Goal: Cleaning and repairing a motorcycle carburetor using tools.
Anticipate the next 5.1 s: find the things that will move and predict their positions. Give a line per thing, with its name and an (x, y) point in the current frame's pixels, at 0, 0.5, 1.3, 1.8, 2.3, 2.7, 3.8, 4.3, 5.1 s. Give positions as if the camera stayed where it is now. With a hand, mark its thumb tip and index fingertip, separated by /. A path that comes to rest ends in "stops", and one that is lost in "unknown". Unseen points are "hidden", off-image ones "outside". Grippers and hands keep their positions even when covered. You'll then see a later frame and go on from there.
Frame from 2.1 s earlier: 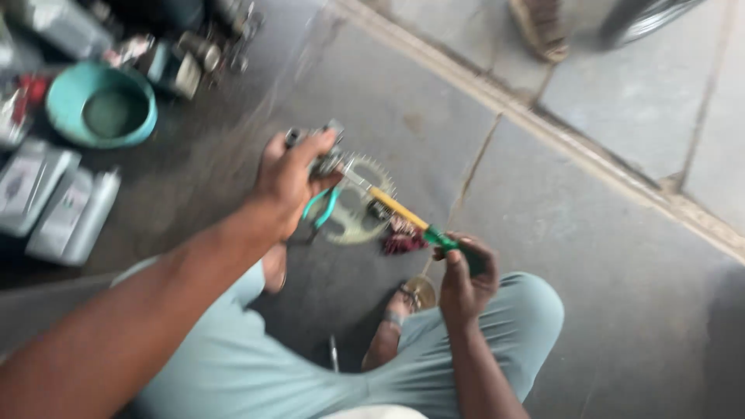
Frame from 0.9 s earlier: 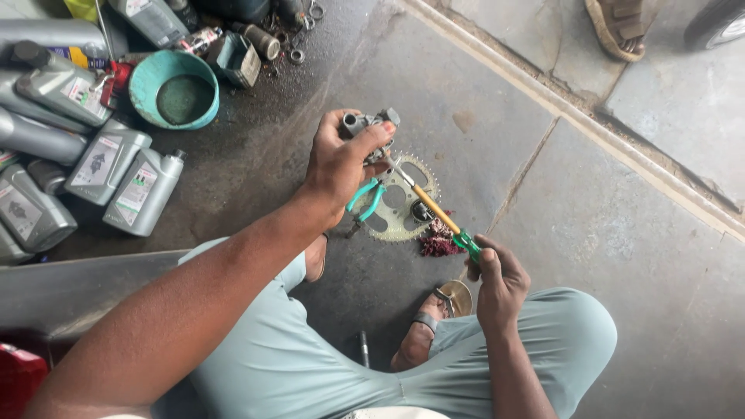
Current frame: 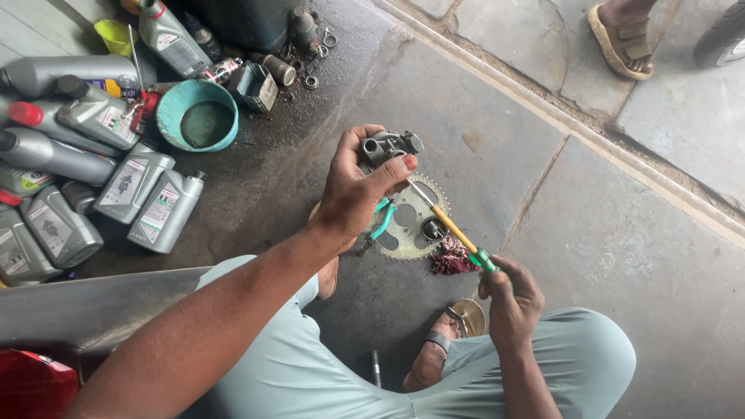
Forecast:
grey metal carburetor part: (390, 150) (394, 160) (397, 161) (387, 155) (390, 158) (397, 161) (385, 156) (376, 164) (365, 169)
green and yellow screwdriver: (459, 235) (465, 248) (462, 247) (466, 242) (457, 245) (457, 246) (458, 242) (442, 250) (416, 241)
left hand: (407, 162)/(382, 132) (423, 181)/(394, 134) (427, 182)/(393, 133) (399, 169)/(385, 139) (401, 177)/(384, 137) (413, 183)/(394, 137) (397, 174)/(383, 139) (385, 180)/(374, 146) (375, 184)/(365, 157)
right hand: (496, 276)/(493, 262) (484, 283)/(492, 262) (483, 285)/(481, 265) (494, 284)/(497, 263) (483, 285)/(479, 266) (488, 284)/(486, 266) (474, 282)/(477, 263) (468, 286)/(469, 272) (450, 265)/(451, 271)

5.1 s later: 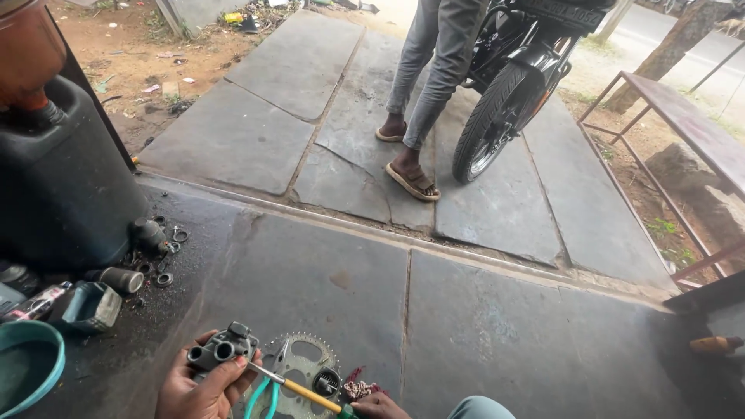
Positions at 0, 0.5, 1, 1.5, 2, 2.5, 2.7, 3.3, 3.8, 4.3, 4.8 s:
grey metal carburetor part: (225, 350) (233, 339) (222, 342) (176, 356) (185, 361) (172, 367) (171, 365) (203, 344) (216, 332) (218, 330) (225, 331)
green and yellow screwdriver: (318, 399) (328, 395) (320, 394) (295, 401) (295, 403) (289, 413) (289, 409) (306, 399) (312, 383) stops
left hand: (237, 360)/(223, 338) (245, 349)/(230, 327) (235, 354)/(221, 333) (166, 362)/(172, 345) (192, 364)/(194, 351) (181, 368)/(194, 357) (182, 376)/(189, 358) (218, 355)/(204, 336) (228, 342)/(216, 329) (230, 342)/(217, 327) (235, 344)/(219, 324)
right hand: (359, 407)/(363, 413) outside/(365, 407) (359, 411)/(352, 404) outside/(338, 411) outside/(337, 417) outside outside outside/(345, 409) (343, 415)/(344, 398) (347, 413)/(346, 398) (351, 412)/(348, 400)

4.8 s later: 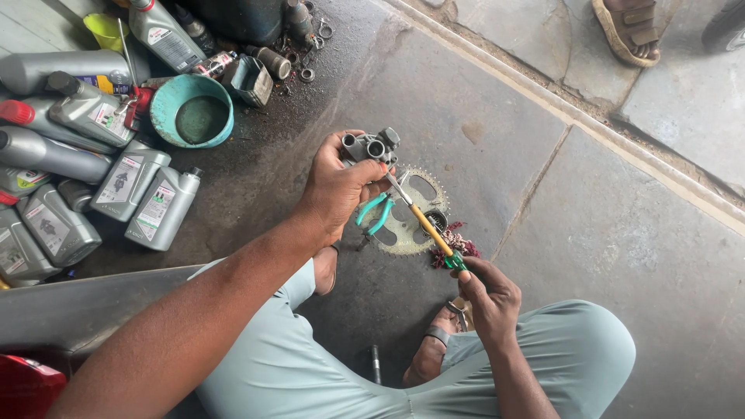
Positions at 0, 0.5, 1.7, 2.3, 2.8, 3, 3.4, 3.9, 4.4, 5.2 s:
grey metal carburetor part: (371, 148) (377, 152) (399, 166) (398, 168) (399, 168) (400, 171) (402, 170) (400, 170) (384, 158) (387, 163)
green and yellow screwdriver: (435, 234) (437, 244) (441, 254) (438, 258) (437, 267) (436, 267) (438, 265) stops
left hand: (380, 166)/(366, 138) (387, 171)/(374, 134) (407, 190)/(395, 144) (405, 190)/(396, 146) (406, 191)/(397, 147) (408, 191)/(399, 147) (408, 193)/(399, 148) (401, 193)/(401, 148) (384, 176)/(379, 141) (389, 183)/(383, 147)
right hand: (462, 273)/(462, 261) (464, 281)/(460, 264) (450, 288)/(448, 267) (444, 292)/(444, 271) (458, 294)/(436, 283) (453, 296)/(433, 282) (450, 293)/(437, 274) (454, 293)/(438, 276) (472, 288)/(442, 268) (458, 292)/(443, 270)

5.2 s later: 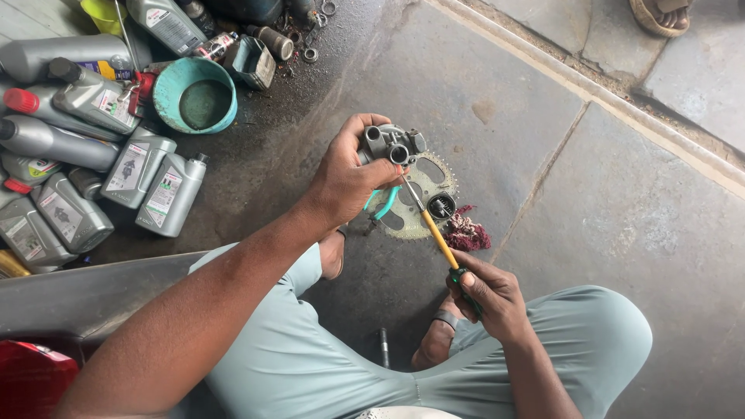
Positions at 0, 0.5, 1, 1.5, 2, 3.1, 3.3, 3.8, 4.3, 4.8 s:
grey metal carburetor part: (392, 144) (406, 156) (407, 156) (398, 153) (409, 161) (397, 155) (398, 153) (387, 138) stops
green and yellow screwdriver: (443, 244) (448, 255) (444, 252) (441, 251) (444, 260) (443, 249) (443, 244) (460, 237) (448, 235) (456, 227)
left hand: (394, 165)/(388, 127) (410, 180)/(404, 133) (412, 178)/(404, 129) (400, 172)/(398, 133) (413, 186)/(408, 137) (401, 173)/(395, 137) (400, 174)/(391, 132) (392, 161)/(383, 119) (379, 161)/(379, 113) (392, 161)/(378, 111)
right hand: (467, 276)/(451, 254) (473, 283)/(447, 266) (463, 277)/(438, 260) (464, 279)/(436, 261) (468, 286)/(437, 275) (452, 284)/(449, 254) (448, 279)/(451, 248) (512, 278)/(486, 236) (480, 272)/(464, 258) (489, 269)/(483, 245)

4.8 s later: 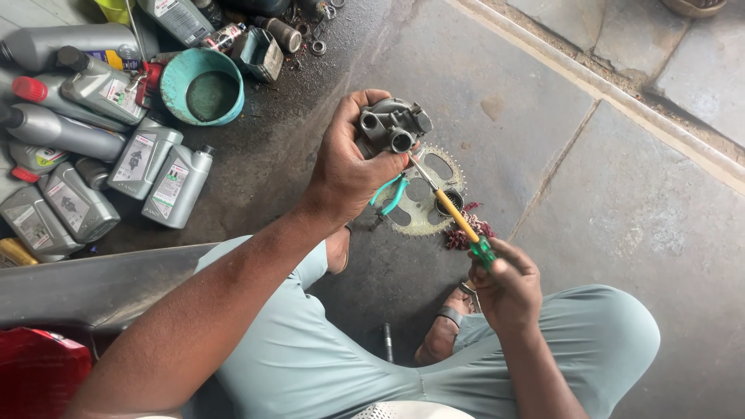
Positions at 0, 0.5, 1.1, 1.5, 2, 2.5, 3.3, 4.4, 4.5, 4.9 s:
grey metal carburetor part: (393, 126) (390, 125) (391, 125) (398, 127) (394, 127) (396, 127) (397, 133) (416, 145) (413, 144) (389, 124)
green and yellow screwdriver: (462, 221) (455, 220) (455, 226) (465, 224) (461, 223) (453, 228) (459, 227) (456, 241) (453, 241) (473, 214)
left hand: (401, 152)/(388, 100) (403, 152)/(388, 99) (406, 153)/(390, 99) (411, 156)/(396, 102) (409, 153)/(394, 102) (409, 151)/(395, 102) (410, 156)/(397, 106) (422, 174)/(411, 120) (422, 171)/(410, 119) (402, 149)/(389, 103)
right hand: (494, 264)/(489, 240) (483, 264)/(473, 246) (485, 269)/(464, 260) (492, 270)/(494, 245) (485, 264)/(480, 243) (481, 266)/(455, 261) (469, 266)/(474, 243) (458, 273)/(462, 251) (461, 274)/(461, 252) (528, 247)/(496, 237)

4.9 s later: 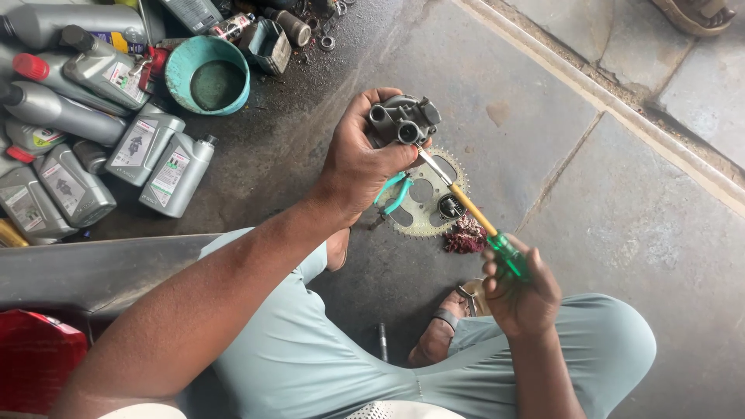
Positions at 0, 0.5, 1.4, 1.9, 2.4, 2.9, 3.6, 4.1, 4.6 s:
green and yellow screwdriver: (478, 215) (468, 214) (466, 215) (468, 215) (468, 215) (475, 215) (471, 219) (471, 219) (465, 222)
left hand: (414, 146)/(403, 100) (417, 145)/(403, 98) (420, 147)/(401, 91) (424, 150)/(406, 95) (421, 148)/(403, 93) (422, 151)/(405, 98) stops
right hand: (533, 250)/(501, 239) (515, 245)/(495, 234) (497, 255)/(498, 246) (510, 249)/(489, 236) (509, 251)/(490, 260) (513, 252)/(505, 243) (508, 255)/(493, 251) (514, 252)/(494, 243) (507, 251)/(481, 243)

